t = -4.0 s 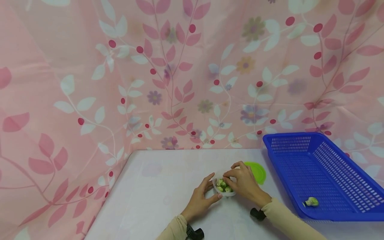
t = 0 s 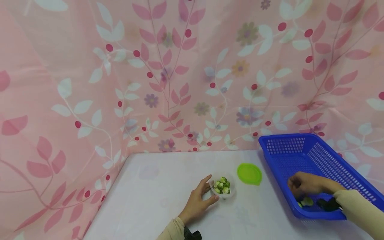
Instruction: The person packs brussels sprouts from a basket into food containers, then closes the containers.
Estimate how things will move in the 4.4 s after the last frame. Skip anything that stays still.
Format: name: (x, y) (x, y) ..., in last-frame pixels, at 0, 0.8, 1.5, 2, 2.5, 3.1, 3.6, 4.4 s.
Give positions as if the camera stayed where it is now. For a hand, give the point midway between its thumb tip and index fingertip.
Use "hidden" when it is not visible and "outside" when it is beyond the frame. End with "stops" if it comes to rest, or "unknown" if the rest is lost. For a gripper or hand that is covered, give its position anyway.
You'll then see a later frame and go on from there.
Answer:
small round brussels sprout: hidden (289, 173) (289, 162) (278, 162) (262, 166) (244, 174) (230, 179) (224, 184)
right hand: (293, 195) (286, 175) (287, 162) (276, 163) (260, 168) (241, 176) (227, 180) (221, 187)

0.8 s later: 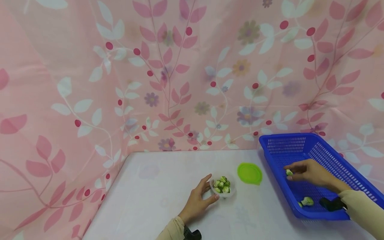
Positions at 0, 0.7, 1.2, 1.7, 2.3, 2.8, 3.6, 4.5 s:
small round brussels sprout: (289, 173) (290, 162) (278, 162) (262, 166) (245, 173) (230, 179) (224, 184) (218, 180)
right hand: (286, 175) (288, 162) (277, 163) (260, 168) (242, 175) (227, 180) (222, 187) (215, 182)

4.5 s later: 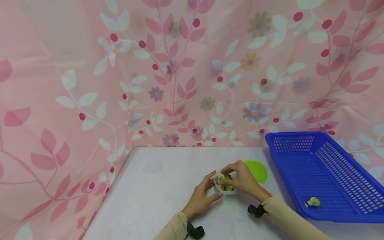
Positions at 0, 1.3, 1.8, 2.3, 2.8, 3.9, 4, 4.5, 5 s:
right hand: (220, 179) (223, 178) (245, 167) (270, 165) (288, 170) (306, 201) stops

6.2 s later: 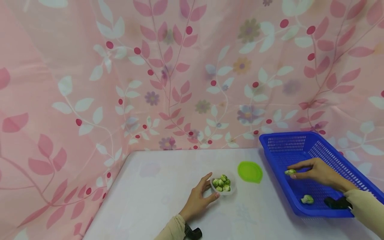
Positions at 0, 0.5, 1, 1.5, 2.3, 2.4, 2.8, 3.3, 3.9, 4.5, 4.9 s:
pale elongated brussels sprout: (290, 172) (287, 165) (279, 163) (262, 166) (238, 175) (237, 175) (229, 181) (226, 187) (223, 188) stops
right hand: (290, 174) (287, 166) (279, 164) (262, 168) (238, 176) (236, 177) (228, 183) (223, 188) (221, 189) (222, 189) (227, 184)

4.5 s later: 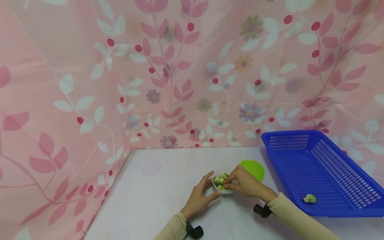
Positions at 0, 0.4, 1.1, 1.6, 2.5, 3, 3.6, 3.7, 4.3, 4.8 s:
brussels sprout with white stem: (310, 199) (310, 199) (310, 199) (310, 199) (310, 199) (309, 198) (308, 198) (308, 198) (305, 195) (301, 180)
right hand: (223, 187) (229, 183) (268, 168) (287, 170) (316, 189) (309, 194) (310, 201) (310, 201) (309, 198) (299, 182)

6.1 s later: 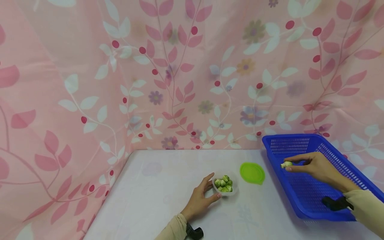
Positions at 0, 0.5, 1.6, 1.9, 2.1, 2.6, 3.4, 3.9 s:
brussels sprout with white stem: (287, 165) (276, 165) (245, 173) (238, 176) (236, 177) (232, 181) stops
right hand: (286, 166) (276, 166) (244, 174) (234, 178) (231, 178) (229, 183) stops

